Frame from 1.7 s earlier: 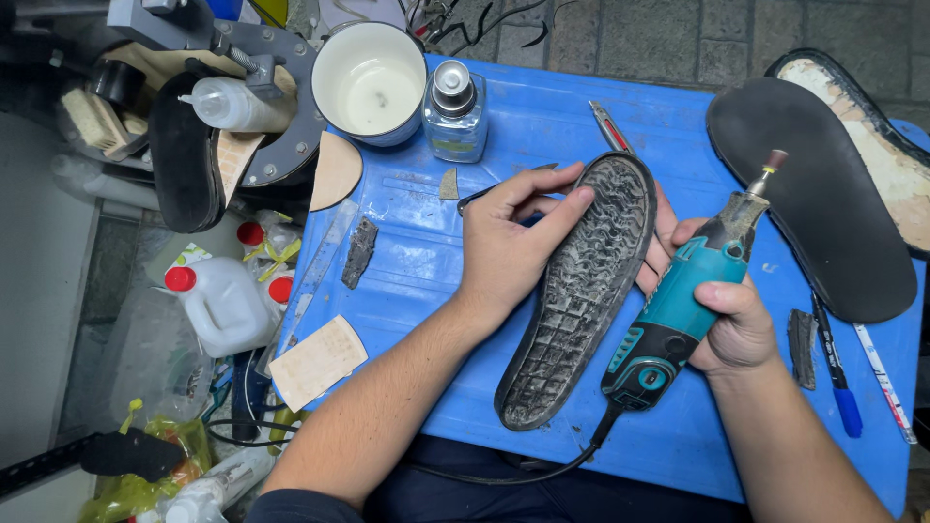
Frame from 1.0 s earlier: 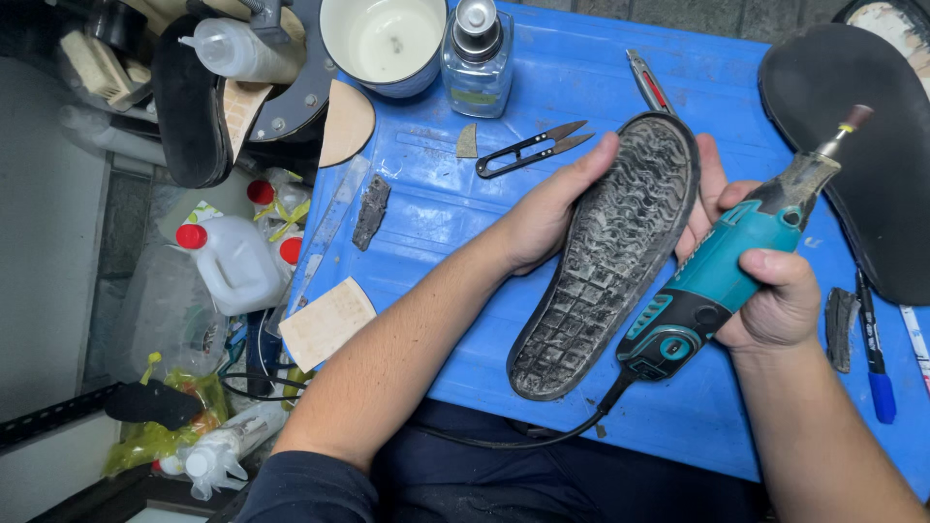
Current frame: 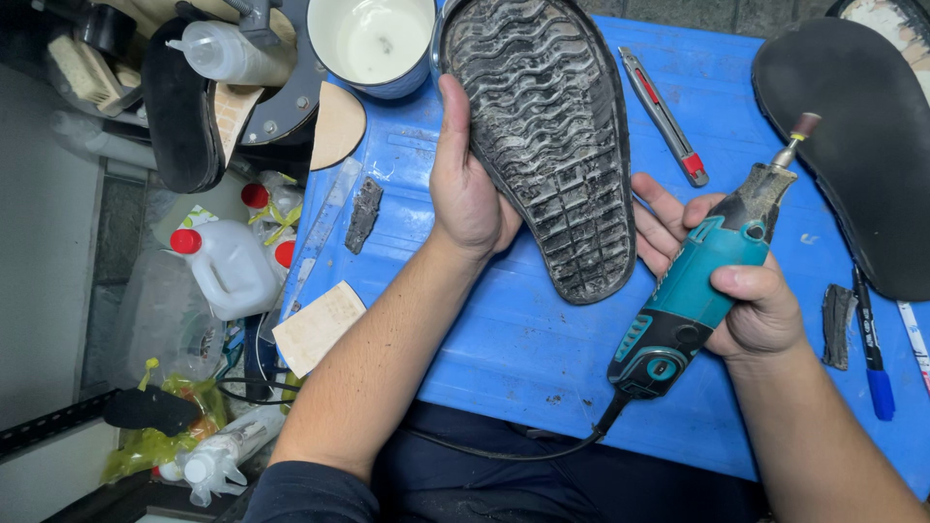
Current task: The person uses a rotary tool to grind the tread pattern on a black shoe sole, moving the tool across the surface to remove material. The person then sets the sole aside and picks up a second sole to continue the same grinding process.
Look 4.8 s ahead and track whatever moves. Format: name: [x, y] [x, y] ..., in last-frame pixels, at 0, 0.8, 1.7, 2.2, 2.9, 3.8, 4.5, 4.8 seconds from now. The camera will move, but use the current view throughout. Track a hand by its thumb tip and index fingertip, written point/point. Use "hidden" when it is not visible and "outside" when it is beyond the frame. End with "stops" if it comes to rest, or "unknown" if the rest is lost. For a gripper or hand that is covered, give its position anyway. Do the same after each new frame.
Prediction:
black sole with dusty tread pattern: [549, 145] [650, 209] [629, 224] [632, 228] [614, 230] [633, 177] [644, 245] [664, 228]
teal rotary tool: [700, 282] [780, 269] [775, 281] [773, 280] [750, 269] [776, 261] [779, 252] [776, 253]
left hand: [445, 85]/[524, 64] [589, 185]/[587, 101] [591, 167]/[616, 116] [601, 178]/[621, 131] [616, 206]/[606, 111] [602, 149]/[565, 107] [581, 164]/[549, 163] [705, 283]/[702, 248]
right hand: [721, 275]/[688, 211] [799, 254]/[776, 205] [812, 271]/[785, 206] [806, 274]/[789, 198] [771, 251]/[758, 194] [806, 240]/[783, 192] [853, 207]/[801, 192] [856, 200]/[807, 176]

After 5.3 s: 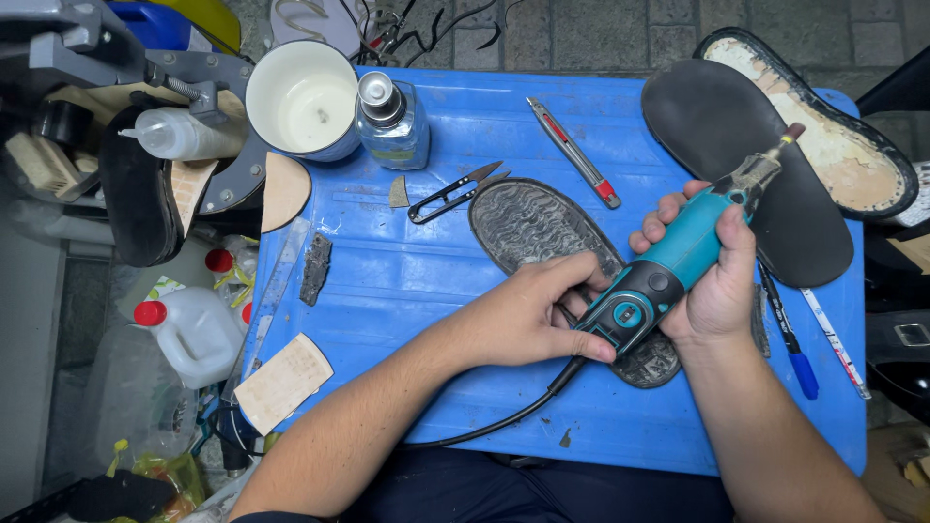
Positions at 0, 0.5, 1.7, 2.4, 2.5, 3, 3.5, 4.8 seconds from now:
black sole with dusty tread pattern: [559, 250] [559, 250] [591, 146] [574, 158] stops
teal rotary tool: [679, 256] [606, 259] [453, 312] [494, 302] [497, 310] [447, 366] [447, 366] [517, 333]
black sole with smooth top: [747, 163] [747, 163] [765, 178] [679, 127] [656, 145] [546, 254] [519, 292] [395, 278]
left hand: [610, 362]/[599, 297] [610, 339]/[585, 263] [467, 366]/[420, 284] [514, 348]/[475, 262] [514, 344]/[479, 264] [495, 303]/[378, 195] [436, 265]/[372, 184] [403, 264]/[382, 211]
right hand: [744, 207]/[692, 195] [693, 229]/[625, 194] [644, 116]/[644, 97] [682, 212]/[725, 138] [687, 223]/[672, 149] [617, 317]/[576, 254] [606, 335]/[586, 262] [534, 314]/[547, 251]

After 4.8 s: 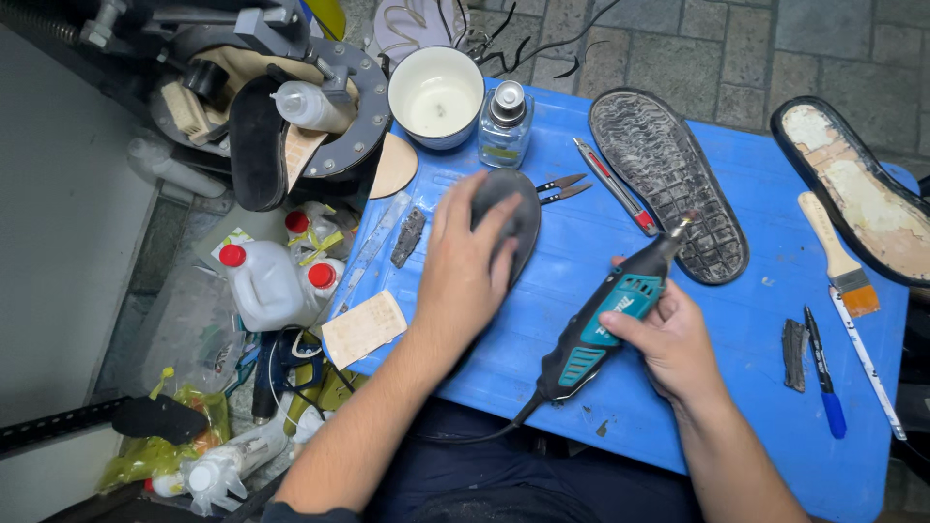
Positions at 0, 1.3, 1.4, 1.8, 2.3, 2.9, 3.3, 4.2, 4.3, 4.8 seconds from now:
teal rotary tool: [610, 317] [719, 311] [715, 313] [719, 316] [771, 347] [679, 326] [679, 310] [706, 285] [707, 284] [695, 272]
black sole with smooth top: [497, 254] [489, 270] [489, 270] [520, 278] [619, 250] [595, 243] [595, 258] [601, 244] [596, 240] [594, 249]
left hand: [512, 241]/[515, 189] [674, 413]/[655, 333] [651, 392]/[632, 326] [532, 270]/[487, 213] [612, 216]/[649, 195] [608, 193]/[619, 207] [615, 201]/[626, 227] [599, 267]/[634, 197] [594, 264]/[628, 198] [580, 280]/[633, 196]
right hand: [607, 314]/[623, 261] [743, 281]/[711, 254] [744, 280]/[717, 261] [746, 284]/[722, 263] [718, 347]/[742, 278] [642, 361]/[659, 292] [644, 345]/[665, 278] [662, 322]/[700, 257] [662, 321]/[700, 255] [657, 310]/[688, 239]

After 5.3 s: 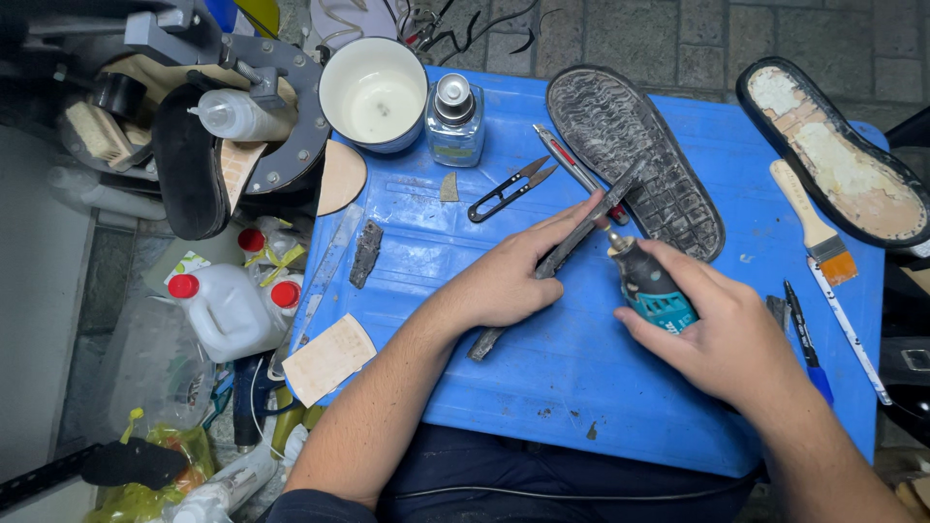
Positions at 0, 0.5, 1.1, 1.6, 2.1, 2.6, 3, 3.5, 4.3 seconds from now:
teal rotary tool: [657, 296] [665, 290] [659, 293] [665, 289] [649, 308] [664, 294] [640, 306] [653, 292] [665, 289]

